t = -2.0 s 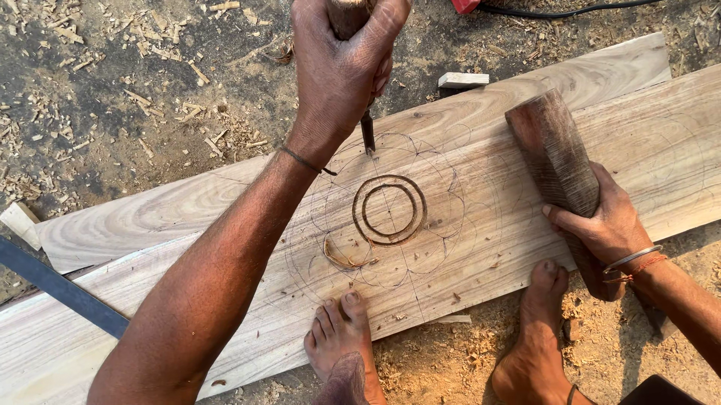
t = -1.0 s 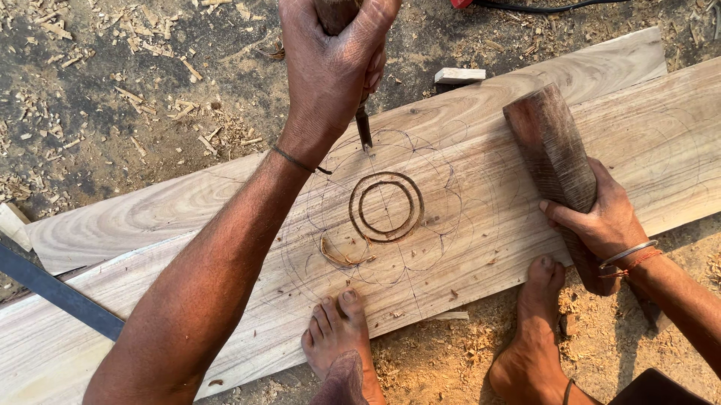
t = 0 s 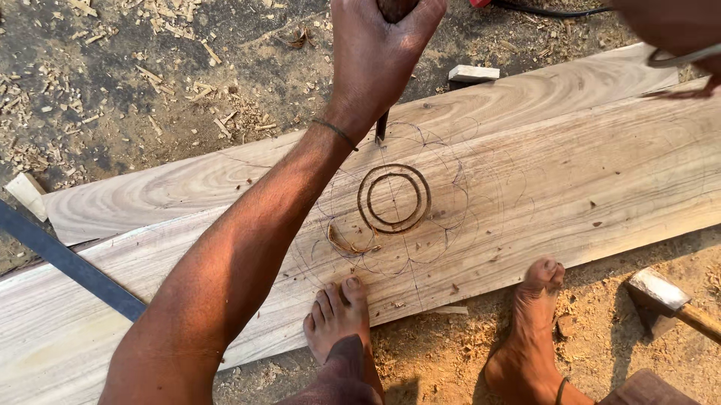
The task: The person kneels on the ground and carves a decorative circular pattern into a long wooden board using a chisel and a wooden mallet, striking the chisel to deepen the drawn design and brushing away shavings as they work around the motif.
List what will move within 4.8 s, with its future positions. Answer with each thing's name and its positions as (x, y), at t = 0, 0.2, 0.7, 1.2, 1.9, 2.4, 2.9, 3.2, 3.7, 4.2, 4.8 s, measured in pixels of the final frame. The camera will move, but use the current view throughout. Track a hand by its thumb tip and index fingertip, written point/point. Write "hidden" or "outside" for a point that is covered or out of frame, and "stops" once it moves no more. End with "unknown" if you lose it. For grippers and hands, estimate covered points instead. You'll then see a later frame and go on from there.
left hand: outside/(398, 36) outside/(416, 36) unknown
right hand: (472, 297)/(485, 206) (483, 319)/(495, 248) (478, 318)/(488, 243) (471, 314)/(481, 239) (472, 304)/(481, 228) (474, 307)/(484, 233) (470, 310)/(478, 238) (471, 311)/(478, 239) (472, 313)/(479, 241) stops

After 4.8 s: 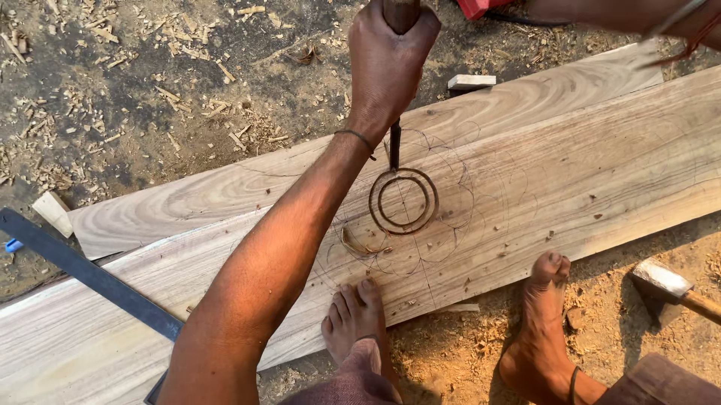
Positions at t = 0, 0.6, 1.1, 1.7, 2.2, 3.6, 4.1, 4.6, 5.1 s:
wood-handled metal chisel: (398, 83) (392, 85) (390, 107) (450, 88) (492, 74) (456, 103) (456, 103) (480, 92) (475, 95)
dark wooden mallet: hidden hidden (543, 58) (532, 145) (547, 159) (553, 162) (552, 161) (687, 123) (671, 73)
left hand: (429, 13)/(412, 31) (421, 21)/(409, 36) (432, 54)/(404, 85) unknown
right hand: (486, 308)/(484, 241) (495, 307)/(492, 245) (536, 127)/(538, 28) (524, 175)/(542, 120) (535, 186)/(557, 140) (541, 195)/(559, 156) (543, 195)/(559, 156) (571, 198)/(598, 187) (562, 279)/(560, 281)

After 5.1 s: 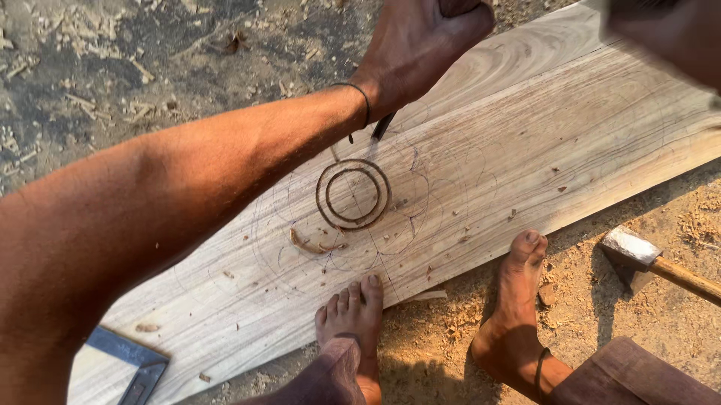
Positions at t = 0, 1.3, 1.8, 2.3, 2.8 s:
dark wooden mallet: (636, 23) outside (688, 7) (645, 3) (719, 46)
left hand: (483, 19)/(449, 40) (479, 1)/(459, 7) (477, 14)/outside (470, 21)/(454, 8) (477, 26)/(461, 8)
right hand: (533, 253)/(535, 253) (517, 128)/(574, 91) (566, 48)/outside (545, 79)/(594, 43) (558, 80)/(594, 41)

